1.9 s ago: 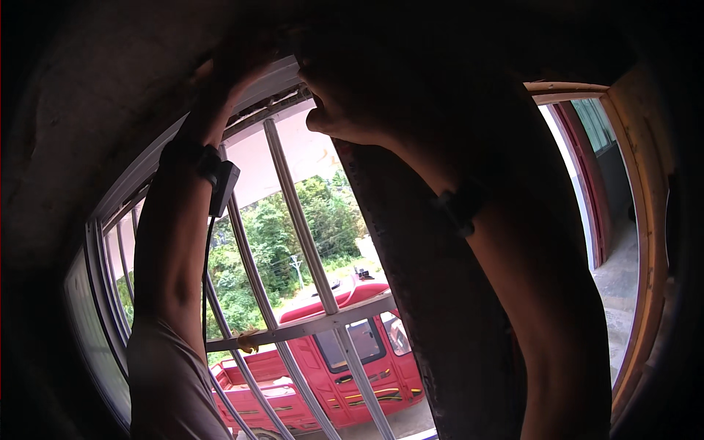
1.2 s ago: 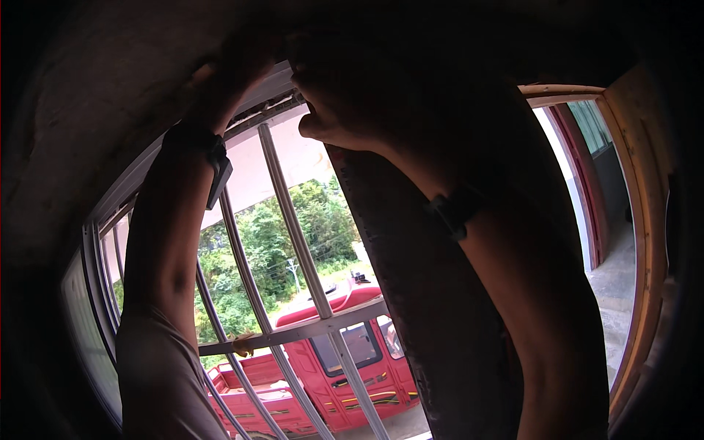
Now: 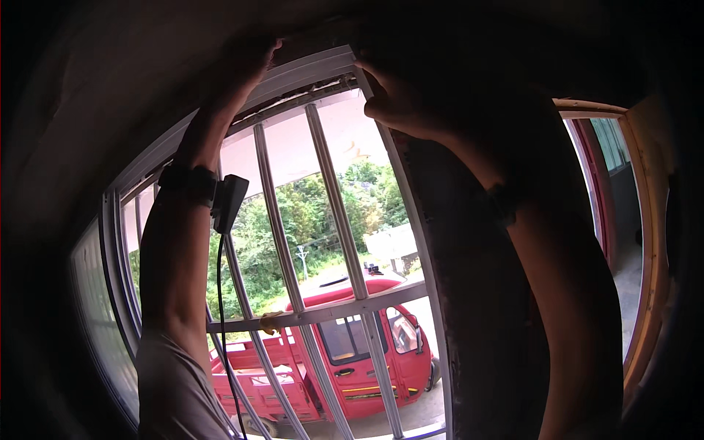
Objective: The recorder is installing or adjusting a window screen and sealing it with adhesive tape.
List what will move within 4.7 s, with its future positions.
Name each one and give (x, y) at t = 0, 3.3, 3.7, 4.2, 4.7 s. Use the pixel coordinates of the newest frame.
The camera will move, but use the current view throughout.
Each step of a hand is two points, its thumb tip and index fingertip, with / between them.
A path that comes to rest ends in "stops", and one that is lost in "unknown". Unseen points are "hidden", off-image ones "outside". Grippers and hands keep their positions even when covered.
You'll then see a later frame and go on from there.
long strip of protective tape: hidden (96, 428) (86, 428) (117, 439) (69, 410)
right hand: (399, 72)/(390, 29) outside unknown

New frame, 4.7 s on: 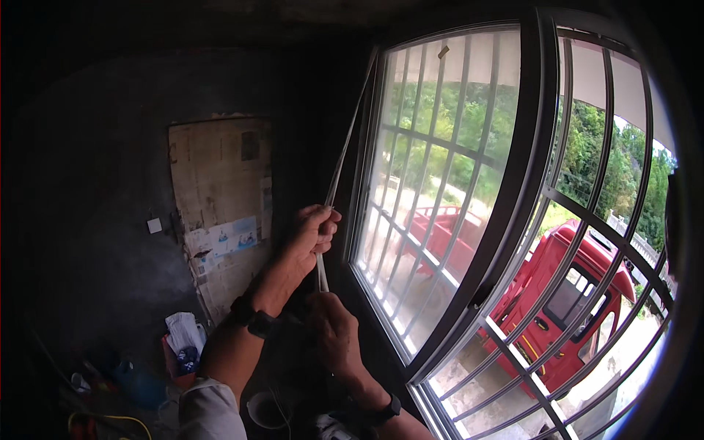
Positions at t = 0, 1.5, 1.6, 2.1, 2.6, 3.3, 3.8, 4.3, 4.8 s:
long strip of protective tape: (326, 220) (363, 428) (374, 431) (393, 438) outside outside outside outside (463, 432)
left hand: (327, 206)/(335, 218) (360, 422)/(363, 415) (371, 420)/(383, 421) (391, 431)/(387, 428) outside/(408, 438) outside (405, 422)/(410, 429) (441, 420)/(451, 413) (450, 437)/(459, 434)
right hand: (315, 307)/(312, 300) outside/(359, 429) outside/(381, 429) outside/(403, 438) outside outside/(460, 437) outside outside/(452, 435) (469, 434)/(478, 421)

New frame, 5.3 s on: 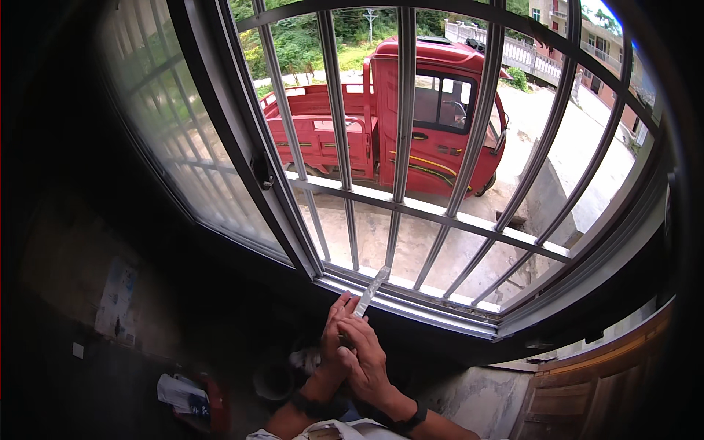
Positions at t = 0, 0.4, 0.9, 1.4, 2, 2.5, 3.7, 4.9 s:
long strip of protective tape: (360, 310) (356, 323) (367, 327) hidden hidden hidden hidden hidden
sliding glass window pane with sticker: (185, 132) (185, 132) (185, 132) (185, 132) (185, 132) (167, 125) (355, 46) (428, 8)
left hand: (348, 317)/(350, 296) (332, 315)/(346, 297) (348, 329)/(359, 307) (331, 359)/(337, 340) outside outside (307, 223)/(287, 182) (519, 124)/(527, 63)
right hand: (341, 351)/(342, 324) (364, 320)/(367, 298) (372, 308)/(373, 285) (324, 350)/(322, 323) (304, 272)/(297, 249) (275, 183)/(269, 172) (473, 238)/(477, 236) unknown

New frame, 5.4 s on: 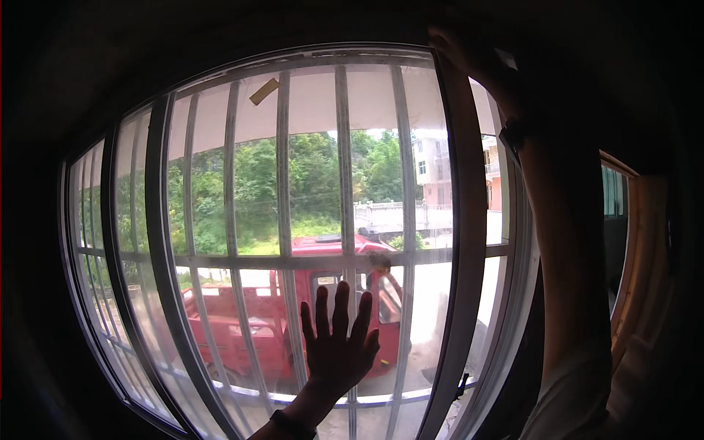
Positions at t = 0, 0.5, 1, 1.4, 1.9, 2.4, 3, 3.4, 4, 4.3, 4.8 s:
right hand: (433, 39)/(437, 35) (437, 39)/(453, 41) (429, 38)/(440, 39) stops

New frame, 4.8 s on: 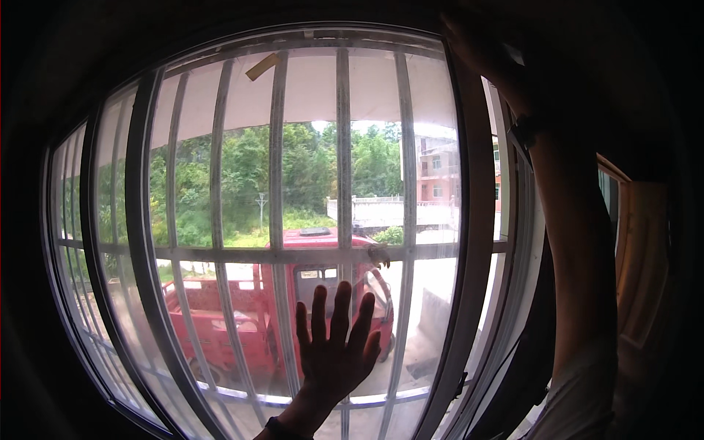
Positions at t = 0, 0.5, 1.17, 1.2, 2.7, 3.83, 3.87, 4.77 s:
sliding glass window pane with sticker: (299, 249) (297, 248) (287, 252) (292, 249) (313, 247) (299, 248) stops
right hand: (446, 25)/(451, 26) (440, 23)/(448, 29) (426, 26)/(432, 23) (433, 27)/(440, 25) (447, 23)/(452, 16) (429, 18)/(443, 18) (431, 17)/(445, 17) (424, 10)/(433, 10)

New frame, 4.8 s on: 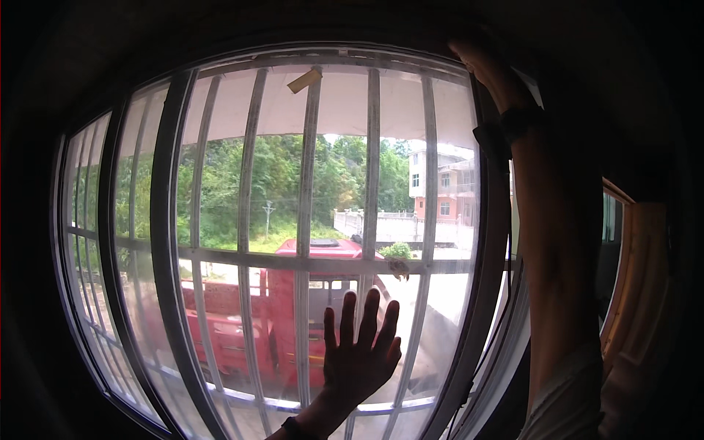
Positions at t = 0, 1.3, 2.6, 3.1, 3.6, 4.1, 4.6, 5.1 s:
sliding glass window pane with sticker: (326, 258) (319, 257) (336, 256) (319, 271) (301, 281) stops
strip of printed protective tape: hidden hidden hidden (294, 26) (178, 117) (63, 174) (66, 256) hidden
left hand: (393, 342)/(394, 303) (389, 339)/(385, 302) (398, 337)/(398, 299) (387, 339)/(386, 299) (166, 198)/(205, 183) (38, 237)/(53, 232) (76, 375)/(85, 366) outside
right hand: (449, 37)/(457, 37) (442, 37)/(454, 30) (343, 14)/(349, 12) (216, 63)/(218, 64) (136, 225)/(138, 210) (255, 368)/(233, 342) (413, 380)/(412, 369) outside

